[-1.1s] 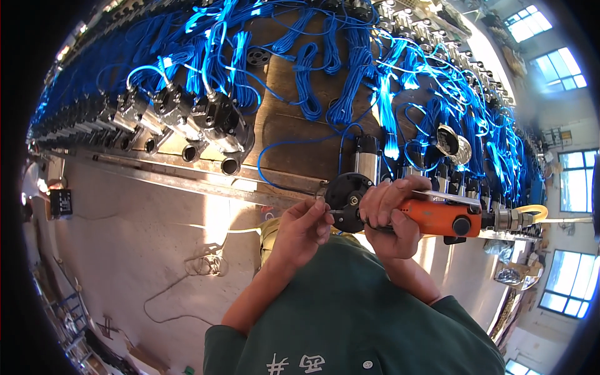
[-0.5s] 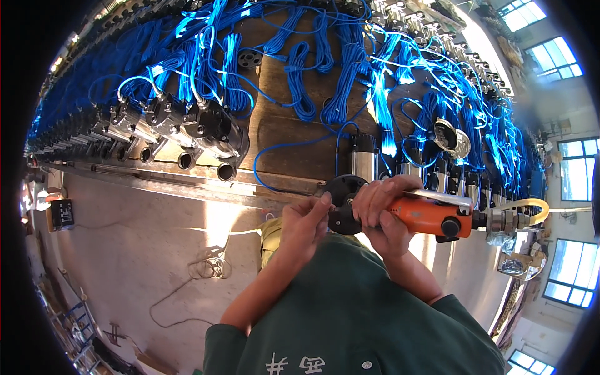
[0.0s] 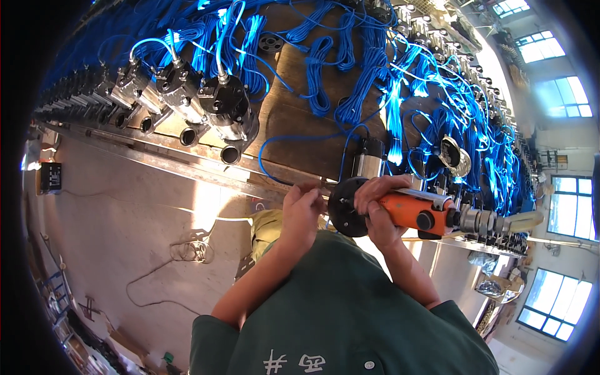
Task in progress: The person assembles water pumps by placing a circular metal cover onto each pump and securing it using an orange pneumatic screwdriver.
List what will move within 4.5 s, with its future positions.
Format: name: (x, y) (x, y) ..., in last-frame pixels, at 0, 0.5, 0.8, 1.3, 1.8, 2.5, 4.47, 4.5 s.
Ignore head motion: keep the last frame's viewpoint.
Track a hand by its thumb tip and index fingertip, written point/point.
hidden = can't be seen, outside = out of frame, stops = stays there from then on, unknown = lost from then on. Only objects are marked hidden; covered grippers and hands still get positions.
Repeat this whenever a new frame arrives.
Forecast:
orange pneumatic screwdriver: (411, 211) (450, 219) (468, 229) (467, 237) (434, 232) (446, 203) (470, 213) (469, 213)
small silver screw: hidden (331, 191) (361, 202) hidden hidden hidden hidden hidden
left hand: (310, 186)/(317, 182) (322, 190)/(327, 193) (347, 195)/(355, 195) (383, 215)/(384, 211) (339, 174)/(349, 173) (343, 182)/(344, 182) (356, 170)/(361, 183) (356, 168)/(361, 181)
right hand: (367, 202)/(378, 179) (412, 207)/(421, 175) (439, 215)/(450, 188) (443, 223)/(455, 206) (404, 217)/(419, 204) (418, 187)/(431, 170) (441, 198)/(451, 170) (441, 198)/(450, 171)

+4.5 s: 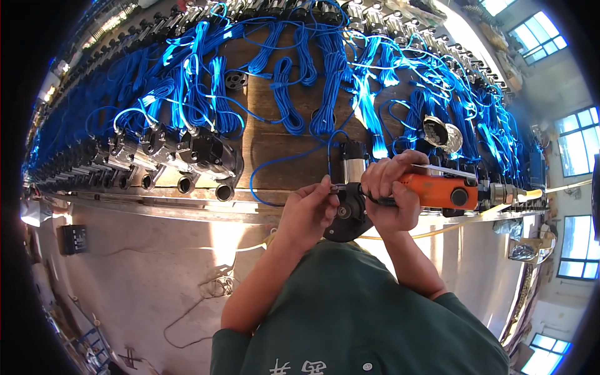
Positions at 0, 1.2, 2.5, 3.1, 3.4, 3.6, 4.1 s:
orange pneumatic screwdriver: (435, 191) (385, 176) (464, 233) (414, 248) (407, 247) (398, 248) (442, 262)
left hand: (324, 179)/(333, 189) (298, 171)/(312, 175) (354, 224)/(355, 230) (347, 238)/(345, 226) (348, 240)/(340, 233) (347, 241)/(339, 234) (386, 147)/(391, 142)
right hand: (400, 185)/(402, 155) (364, 167)/(352, 166) (441, 233)/(444, 204) (379, 239)/(389, 221) (370, 239)/(376, 230) (370, 236)/(373, 221) (429, 245)/(440, 235)

